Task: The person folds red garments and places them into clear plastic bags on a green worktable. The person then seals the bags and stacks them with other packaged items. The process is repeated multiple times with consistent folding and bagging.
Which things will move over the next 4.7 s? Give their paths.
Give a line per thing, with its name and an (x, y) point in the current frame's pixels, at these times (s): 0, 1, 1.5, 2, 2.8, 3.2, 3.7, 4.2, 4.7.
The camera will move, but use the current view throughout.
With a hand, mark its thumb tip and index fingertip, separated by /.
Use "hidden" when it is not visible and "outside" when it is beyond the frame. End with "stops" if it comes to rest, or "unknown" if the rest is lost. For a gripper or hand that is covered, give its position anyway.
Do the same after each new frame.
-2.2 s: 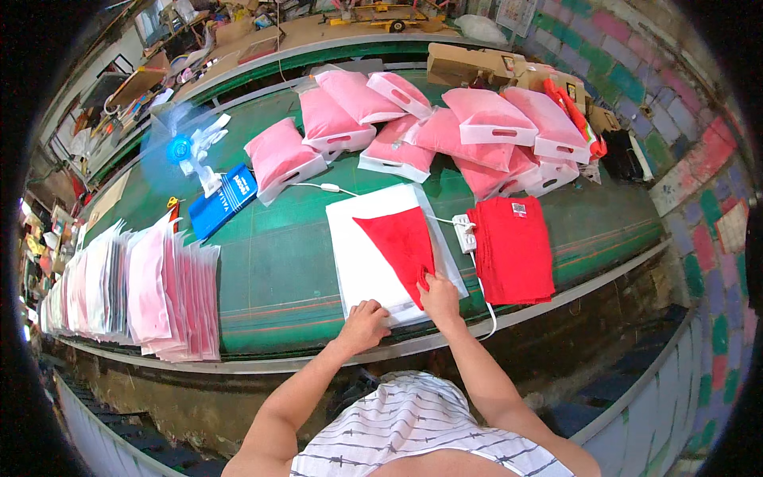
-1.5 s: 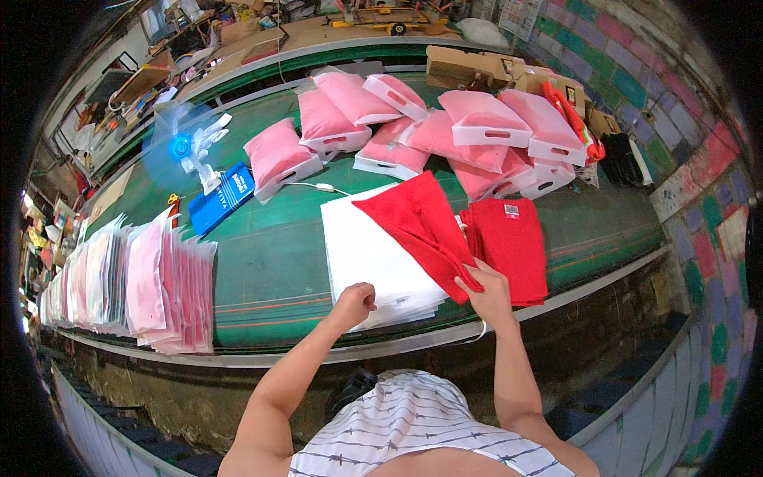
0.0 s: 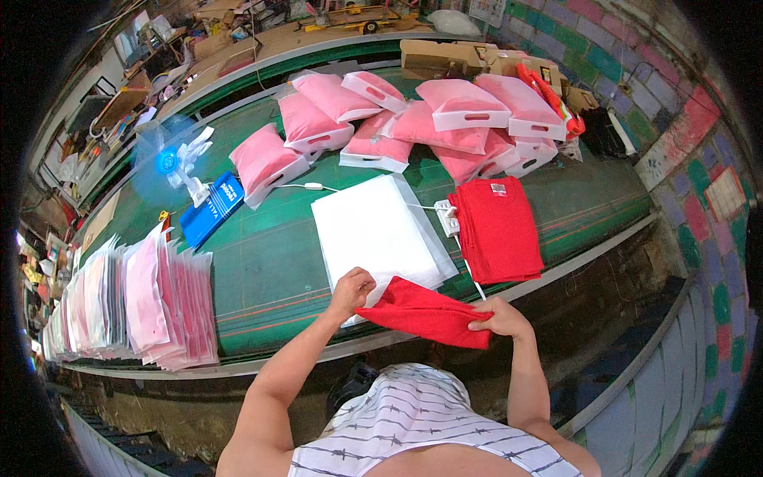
folded red garment with white label: (423, 315) (423, 291) (395, 256) (362, 227) (352, 245) stops
frosted plastic bag with handle: (376, 242) (375, 234) (371, 232) (368, 242) (363, 255) (365, 257) (366, 252) stops
left hand: (371, 290)/(372, 285) (364, 292)/(370, 262) (391, 289)/(406, 258) (379, 322)/(394, 302) (350, 301)/(339, 294) (351, 314)/(342, 304) (351, 316)/(339, 305) (349, 307)/(346, 302) (350, 308)/(348, 301)
right hand: (469, 331)/(467, 316) (461, 311)/(461, 299) (426, 304)/(424, 290) (394, 285)/(392, 270) (363, 282)/(377, 254) (378, 307)/(384, 268) (387, 317)/(390, 303) (365, 323)/(355, 305) (357, 318)/(357, 313)

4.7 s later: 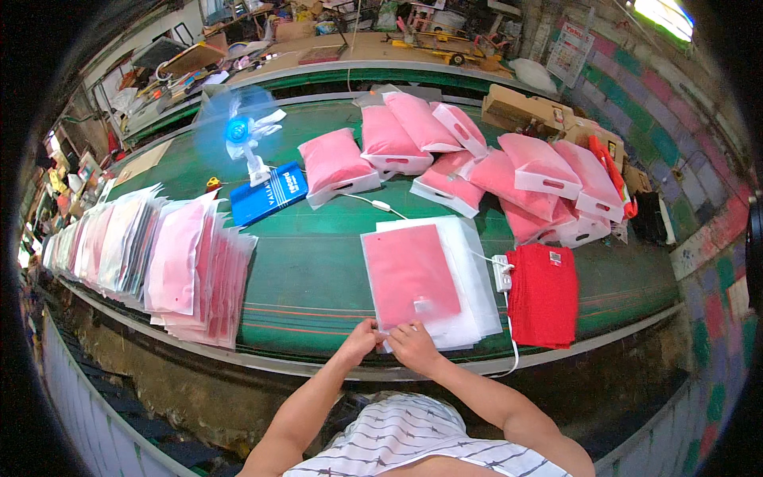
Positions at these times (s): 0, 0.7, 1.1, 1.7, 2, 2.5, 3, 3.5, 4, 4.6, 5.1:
folded red garment with white label: (410, 275) (410, 276) (414, 272) (337, 314) (318, 301) (199, 249) (168, 261) (169, 252) stops
frosted plastic bag with handle: (415, 283) (417, 284) (417, 282) (318, 305) (320, 291) (199, 236) (170, 253) stops
left hand: (387, 335)/(385, 327) (382, 334)/(382, 320) (389, 303)/(394, 285) (285, 243)/(314, 227) (285, 317)/(300, 305) (176, 285)/(169, 255) (147, 282)/(141, 270) (171, 281)/(168, 274) (345, 312)/(347, 302) (509, 364)/(512, 357) (546, 331)/(543, 334)
right hand: (394, 347)/(395, 343) (473, 327)/(475, 323) (491, 293)/(483, 283) (378, 282)/(370, 272) (350, 282)/(351, 274) (229, 269)/(249, 216) (190, 265)/(192, 246) (220, 300)/(220, 286) (465, 325)/(460, 326) (538, 336)/(532, 342) (539, 323)/(533, 332)

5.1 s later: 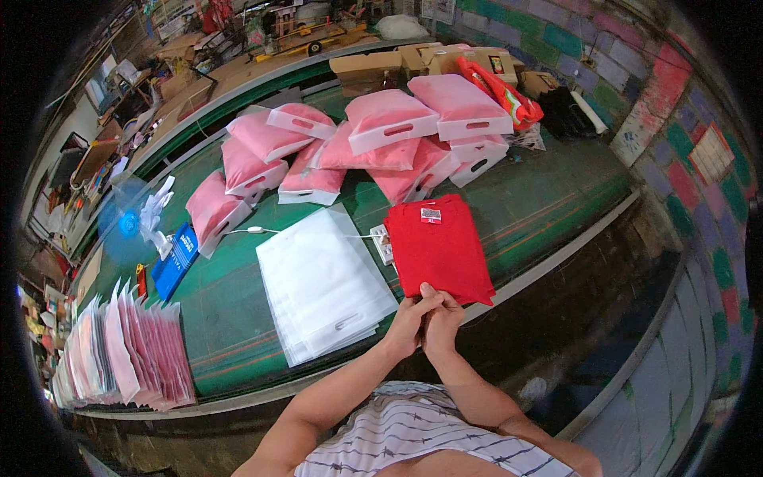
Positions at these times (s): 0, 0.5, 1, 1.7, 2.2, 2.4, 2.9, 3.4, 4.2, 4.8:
folded red garment with white label: (439, 250) (418, 269) (373, 332) (288, 279) (305, 300) (300, 298) (292, 279) (342, 255) (341, 315) (347, 340)
frosted plastic bag with handle: (323, 283) (323, 283) (323, 283) (323, 283) (323, 283) (323, 283) (323, 283) (314, 286) (308, 273) (308, 276)
left hand: (435, 294)/(439, 296) (391, 308)/(400, 307) (311, 342)/(323, 334) (219, 303)/(245, 299) (289, 336)/(294, 334) (284, 327)/(287, 330) (304, 314)/(305, 317) (336, 340)/(332, 334) (312, 330)/(317, 322) (299, 338)/(316, 314)
right hand: (427, 287)/(424, 299) (398, 321)/(395, 318) (394, 304)/(386, 301) (322, 308)/(331, 291) (352, 316)/(358, 303) (339, 321)/(334, 307) (309, 331)/(318, 317) (371, 294)/(370, 279) (403, 346)/(400, 327) (396, 361)/(394, 344)

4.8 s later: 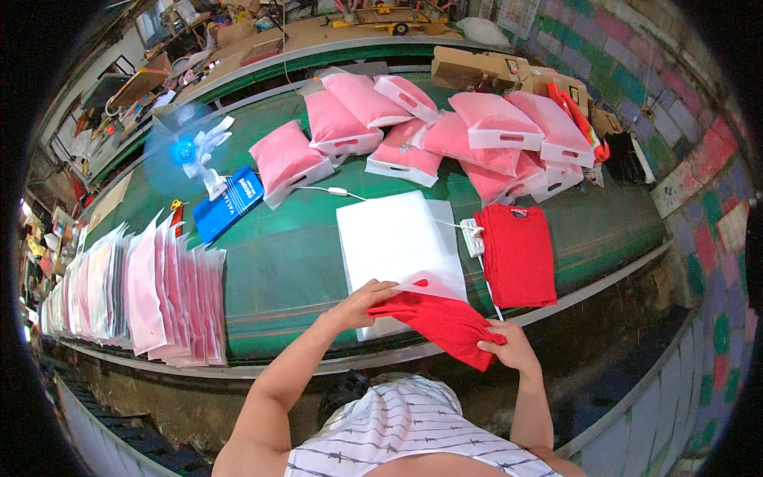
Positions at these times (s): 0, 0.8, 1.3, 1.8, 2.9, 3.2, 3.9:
folded red garment with white label: (439, 321) (407, 244) (400, 254) (405, 254) (412, 256) stops
frosted plastic bag with handle: (397, 250) (412, 263) (411, 273) (413, 268) (421, 268) stops
left hand: (374, 312)/(401, 290) (407, 338)/(442, 313) (383, 306)/(371, 289) (378, 307)/(364, 295) (388, 326)/(380, 310) stops
right hand: (478, 347)/(477, 331) (425, 301)/(431, 291) (408, 318)/(408, 290) (403, 304)/(409, 275) (419, 351)/(417, 330) (405, 342)/(397, 320) (428, 318)/(427, 314)

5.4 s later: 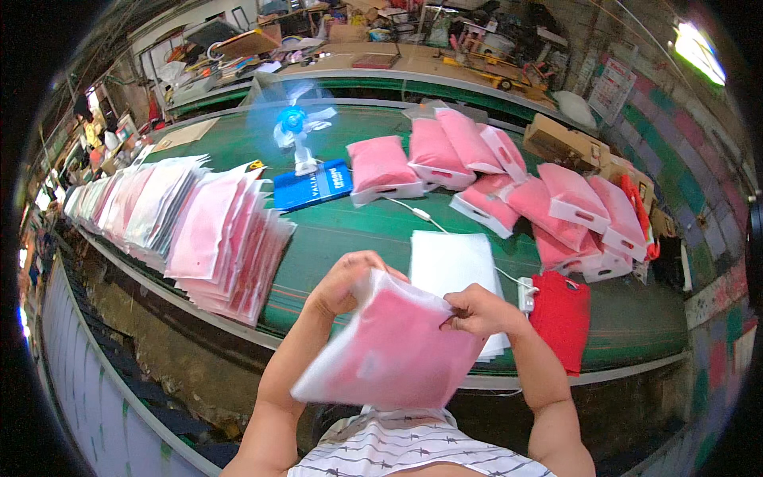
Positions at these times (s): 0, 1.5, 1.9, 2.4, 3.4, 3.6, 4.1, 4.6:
folded red garment with white label: (399, 349) (198, 224) (203, 215) stops
frosted plastic bag with handle: (389, 346) (200, 217) (205, 212) stops
folded red garment with dark label: (560, 318) (560, 318) (560, 318) (560, 318) (563, 322) (573, 322) (528, 357) (436, 336)
left hand: (375, 266)/(392, 277) (196, 261)/(201, 263) (257, 279)/(267, 290) (429, 331)/(430, 338) (537, 369)/(535, 375) (558, 358)/(556, 366) (521, 352)/(521, 336) (381, 272)/(405, 280)
right hand: (453, 322)/(452, 314) (233, 218)/(244, 204) (271, 252)/(274, 254) (499, 348)/(492, 350) (559, 354)/(553, 361) (572, 347)/(568, 351) (503, 367)/(495, 363) (483, 345)/(474, 334)

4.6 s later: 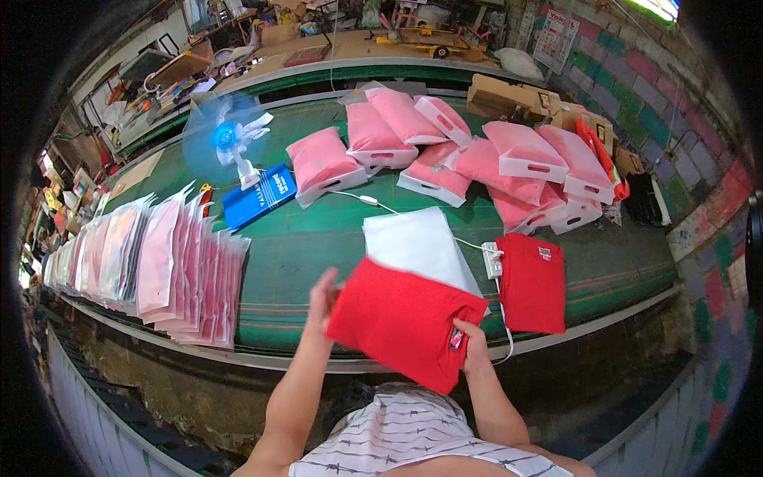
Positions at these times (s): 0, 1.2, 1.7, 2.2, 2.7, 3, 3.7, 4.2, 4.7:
folded red garment with dark label: (403, 322) (375, 287) (402, 269) (445, 256) (472, 258) (480, 344) (458, 307) (426, 261) (420, 273)
frosted plastic bag with handle: (417, 253) (417, 253) (417, 253) (415, 279) (411, 279) (415, 268) (423, 266) (435, 275) (424, 286)
left hand: (333, 269)/(359, 271) (373, 324)/(375, 314) (402, 306)/(400, 292) (418, 333)/(416, 326) (409, 313)/(414, 310) (406, 311)/(413, 304) (416, 321)/(451, 293) (429, 336)/(464, 312) (398, 326)/(384, 306)
right hand: (455, 321)/(444, 311) (383, 337)/(395, 320) (404, 328)/(409, 316) (466, 304)/(465, 289) (509, 308)/(505, 288) (532, 360)/(518, 345) (482, 345)/(480, 331) (430, 313)/(428, 296) (416, 325)/(418, 295)

